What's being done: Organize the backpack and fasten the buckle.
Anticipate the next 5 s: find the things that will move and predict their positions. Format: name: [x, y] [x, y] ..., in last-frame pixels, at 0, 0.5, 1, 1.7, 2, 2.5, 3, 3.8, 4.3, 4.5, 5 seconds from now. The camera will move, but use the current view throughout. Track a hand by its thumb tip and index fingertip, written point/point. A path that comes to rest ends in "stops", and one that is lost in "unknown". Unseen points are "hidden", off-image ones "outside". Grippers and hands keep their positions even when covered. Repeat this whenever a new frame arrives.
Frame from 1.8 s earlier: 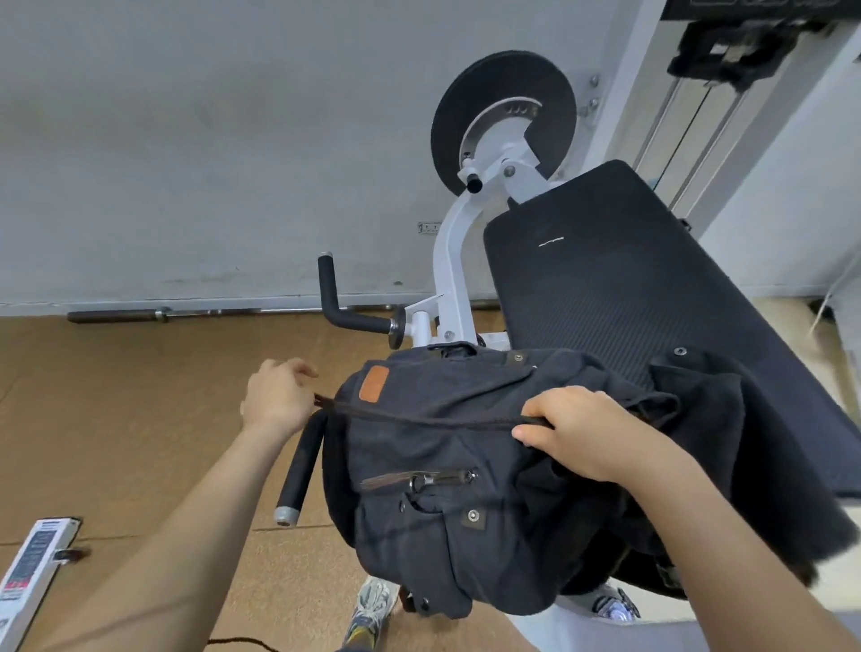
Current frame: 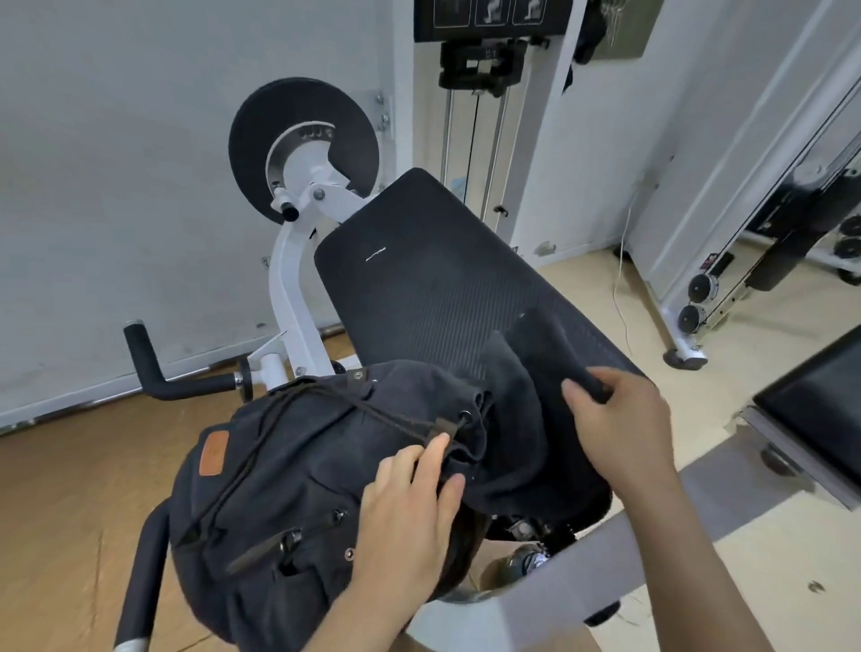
dark canvas backpack: [377, 484] [371, 522] [345, 522] [325, 518] [341, 506] [347, 502] [346, 502] [345, 500] [356, 500] [376, 493] [360, 488]
right hand: [570, 381]/[566, 399] [378, 467]/[349, 415] [340, 573]/[286, 499] [354, 565]/[343, 561] [357, 568]/[363, 561] [361, 549]/[376, 554] [365, 555]/[368, 555] [356, 529]/[335, 517] [349, 457]/[325, 467] [334, 406]/[359, 376] [364, 357]/[361, 363]

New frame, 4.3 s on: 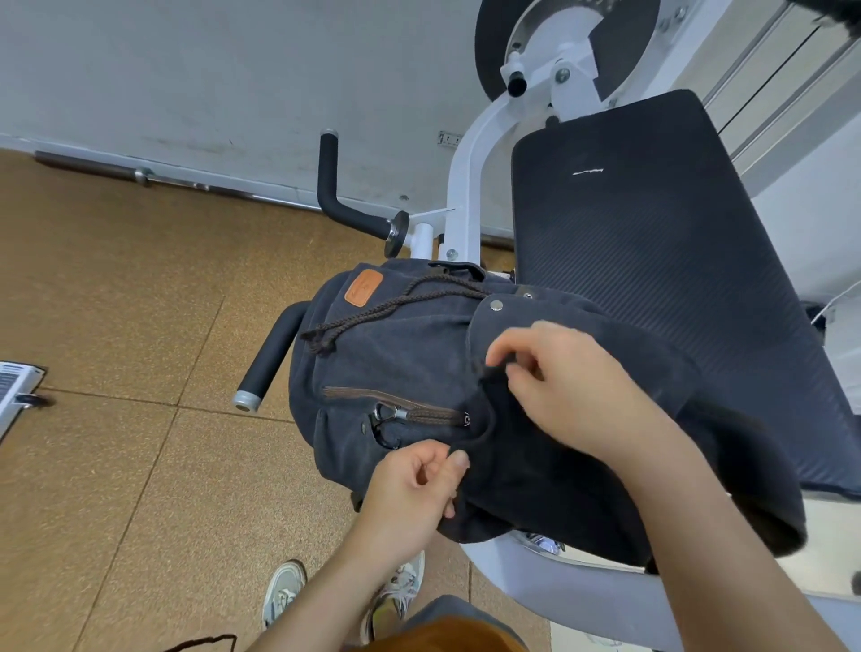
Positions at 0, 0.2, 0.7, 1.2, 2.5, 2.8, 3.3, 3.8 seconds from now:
dark canvas backpack: [491, 401] [502, 405] [497, 391] [485, 335] [484, 340] [482, 335] [484, 333] [485, 349]
left hand: [459, 452]/[441, 495] [465, 441]/[434, 481] [448, 435]/[435, 457] [533, 275]/[551, 258] [526, 267]/[538, 277] [522, 265]/[533, 269] [533, 278]/[534, 270] [529, 293]/[539, 285]
right hand: [512, 359]/[481, 353] [501, 302]/[529, 287] [558, 270]/[549, 274] [541, 253]/[539, 248] [520, 279]/[534, 278] [522, 280]/[533, 282] [527, 277]/[547, 266] [536, 287]/[535, 265]

